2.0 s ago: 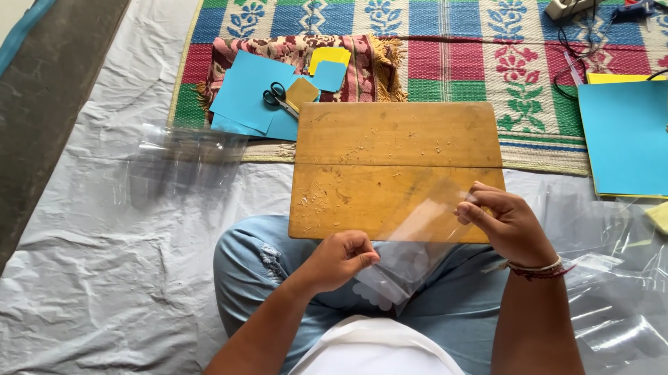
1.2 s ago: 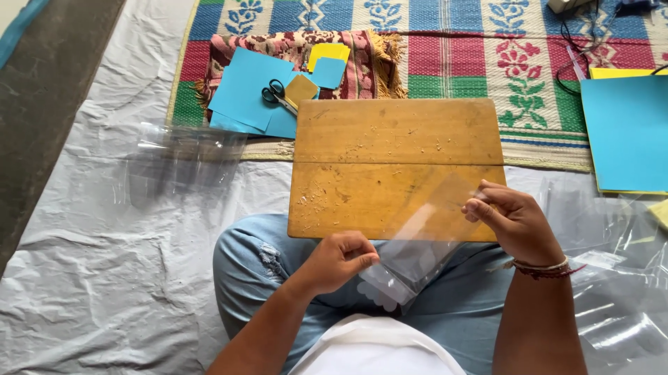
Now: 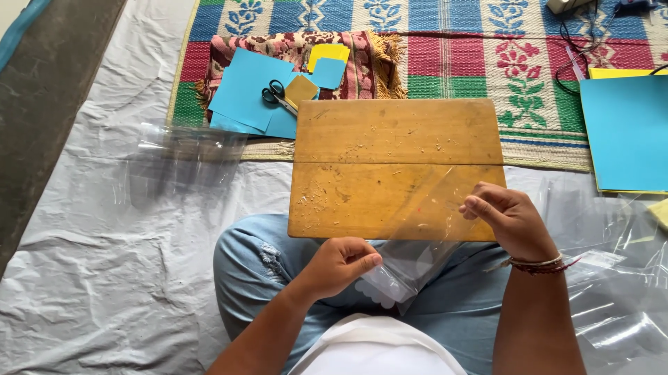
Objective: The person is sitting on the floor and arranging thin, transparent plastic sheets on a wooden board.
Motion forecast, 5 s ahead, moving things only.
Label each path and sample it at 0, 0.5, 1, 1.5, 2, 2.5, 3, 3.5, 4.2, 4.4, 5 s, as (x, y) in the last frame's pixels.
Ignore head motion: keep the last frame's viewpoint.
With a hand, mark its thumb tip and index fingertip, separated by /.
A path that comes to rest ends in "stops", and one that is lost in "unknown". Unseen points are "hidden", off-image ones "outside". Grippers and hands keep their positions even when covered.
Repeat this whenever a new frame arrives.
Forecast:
transparent plastic sheet: (423, 237) (410, 250) (406, 257) (400, 253) (398, 247) (407, 269) (396, 272) (389, 238) (386, 202) (388, 206) (387, 212)
left hand: (379, 262)/(378, 265) (382, 268)/(371, 284) (382, 266)/(367, 289) (380, 252)/(388, 249) (369, 240)/(374, 240) (380, 253)/(380, 233) (371, 280)/(369, 205) (369, 260)/(333, 229) (375, 193)/(357, 164) (376, 195)/(380, 193) (379, 219)/(380, 187)
right hand: (469, 203)/(468, 218) (447, 210)/(452, 235) (438, 218)/(449, 241) (443, 208)/(431, 202) (439, 227)/(461, 211) (437, 281)/(426, 222) (437, 288)/(410, 267) (432, 237)/(421, 235) (417, 174)/(434, 149) (403, 186)/(403, 178) (391, 200)/(382, 169)

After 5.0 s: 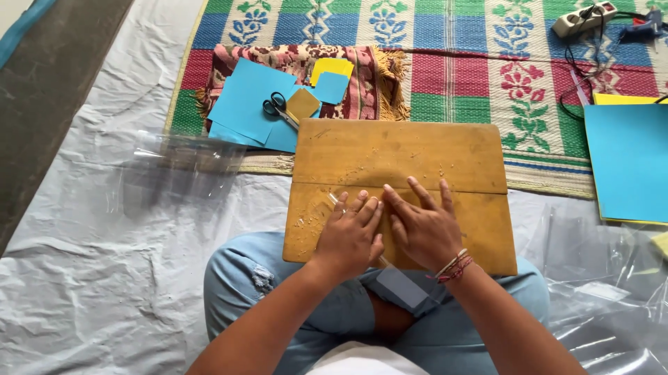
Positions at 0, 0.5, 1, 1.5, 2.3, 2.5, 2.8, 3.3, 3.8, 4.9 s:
transparent plastic sheet: (390, 229) (397, 223) (401, 219) (413, 211) (427, 266) (434, 261) (443, 284) (462, 284) (449, 224) (435, 268)
left hand: (382, 236)/(384, 204) (380, 239)/(377, 213) (371, 234)/(369, 220) (388, 238)/(376, 206) (364, 269)/(384, 253) (381, 271)/(401, 228) (437, 326)/(433, 221) (446, 302)/(465, 301) (424, 266)/(425, 226) (422, 271)/(400, 205)
right hand: (394, 217)/(386, 186) (428, 193)/(421, 161) (433, 192)/(432, 154) (440, 185)/(446, 167) (480, 207)/(474, 185) (484, 216)/(478, 198) (466, 252)/(464, 229) (566, 301)/(526, 221) (475, 260)/(505, 219) (438, 311)/(486, 235)

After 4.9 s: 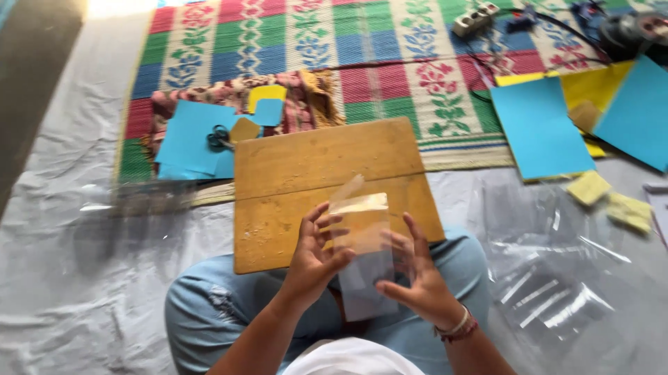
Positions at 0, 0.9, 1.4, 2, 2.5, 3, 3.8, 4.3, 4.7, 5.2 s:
transparent plastic sheet: (363, 250) (569, 242) (569, 242) hidden hidden hidden hidden hidden hidden hidden
transparent plastic sheet: hidden hidden hidden hidden (123, 226) (153, 228) (272, 168) (343, 196) (329, 190) (313, 198)
left hand: (352, 255)/(328, 204) (287, 227)/(300, 222) (293, 231)/(306, 225) (323, 240)/(332, 234) (188, 209)/(192, 204) (177, 253)/(182, 252) (275, 219)/(273, 211) (322, 238)/(324, 226) (317, 230)/(316, 227) (293, 234)/(298, 228)
right hand: (377, 289)/(406, 215) (568, 271)/(636, 273) (497, 236)/(536, 219) (354, 248)/(356, 217) (360, 250)/(364, 223) (361, 250)/(365, 222) (351, 242)/(356, 218) (360, 237)/(363, 215) (362, 236)/(372, 216) (363, 235)/(365, 215)

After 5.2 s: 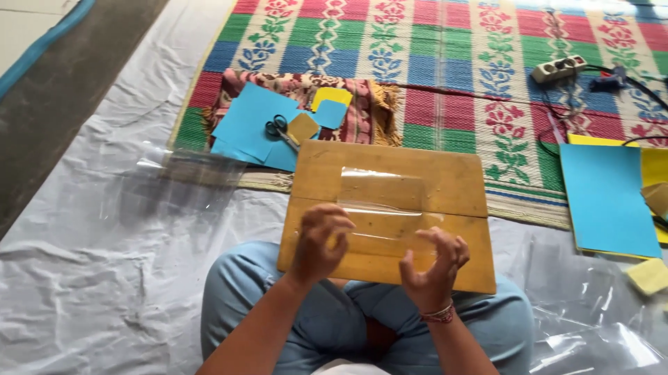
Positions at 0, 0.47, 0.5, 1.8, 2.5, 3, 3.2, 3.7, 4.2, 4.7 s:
transparent plastic sheet: (382, 206) (385, 206) (385, 206) (415, 199) (409, 208) (407, 206) (397, 205) stops
left hand: (343, 235)/(350, 230) (342, 228)/(323, 199) (343, 229)/(326, 201) (375, 255)/(381, 220) (372, 250)/(372, 250) (369, 250)/(382, 246) (369, 252)/(381, 245) (375, 263)/(379, 244) (375, 272)/(384, 255) (384, 274)/(385, 262)
right hand: (412, 253)/(422, 234) (408, 258)/(432, 225) (407, 256)/(435, 224) (388, 257)/(389, 228) (407, 248)/(403, 235) (402, 242)/(398, 225) (391, 248)/(395, 224) (383, 261)/(388, 222) (385, 268)/(391, 228) (384, 268)/(392, 229)

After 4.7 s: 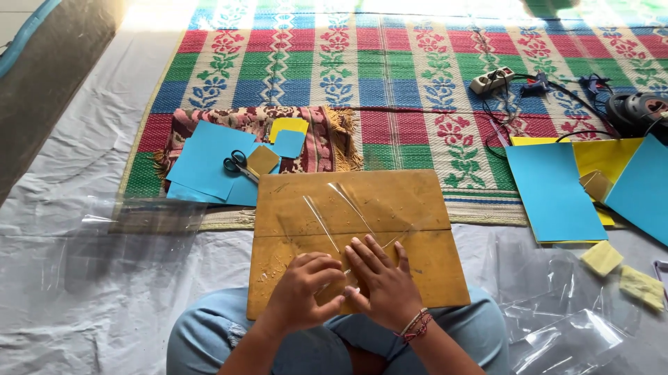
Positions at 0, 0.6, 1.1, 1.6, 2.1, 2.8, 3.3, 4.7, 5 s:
transparent plastic sheet: (344, 224) (339, 225) (337, 226) (337, 224) (337, 223) (337, 222) (340, 221) (373, 243) (375, 243)
left hand: (343, 296)/(343, 283) (344, 304)/(348, 270) (344, 313)/(344, 270) (342, 309)/(341, 270) (339, 298)/(338, 272) (335, 286)/(328, 258) (333, 288)/(324, 288) (343, 289)/(347, 280) (338, 285)/(333, 284)
right hand: (344, 288)/(348, 248) (345, 289)/(344, 248) (330, 309)/(338, 251) (333, 310)/(335, 253) (333, 301)/(336, 251) (328, 306)/(339, 247) (330, 305)/(340, 250) (355, 290)/(356, 287) (357, 282)/(359, 267)

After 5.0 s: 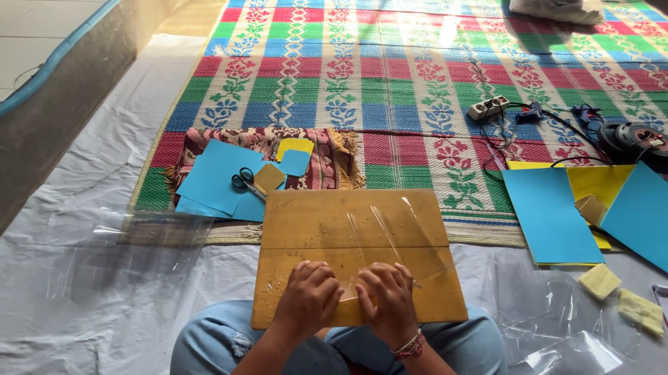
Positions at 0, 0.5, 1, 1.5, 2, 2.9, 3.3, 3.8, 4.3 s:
left hand: (339, 290)/(335, 290) (336, 286)/(329, 257) (336, 290)/(335, 262) (334, 292)/(329, 290) (341, 299)/(340, 294) (340, 295)/(337, 288) (335, 290)/(340, 274) (327, 277)/(311, 243) (335, 298)/(334, 248)
right hand: (358, 287)/(360, 273) (334, 313)/(338, 269) (329, 321)/(334, 267) (328, 324)/(336, 267) (329, 320)/(332, 268) (321, 319)/(335, 261) (363, 295)/(378, 262) (440, 279)/(465, 247) (425, 276)/(434, 242)

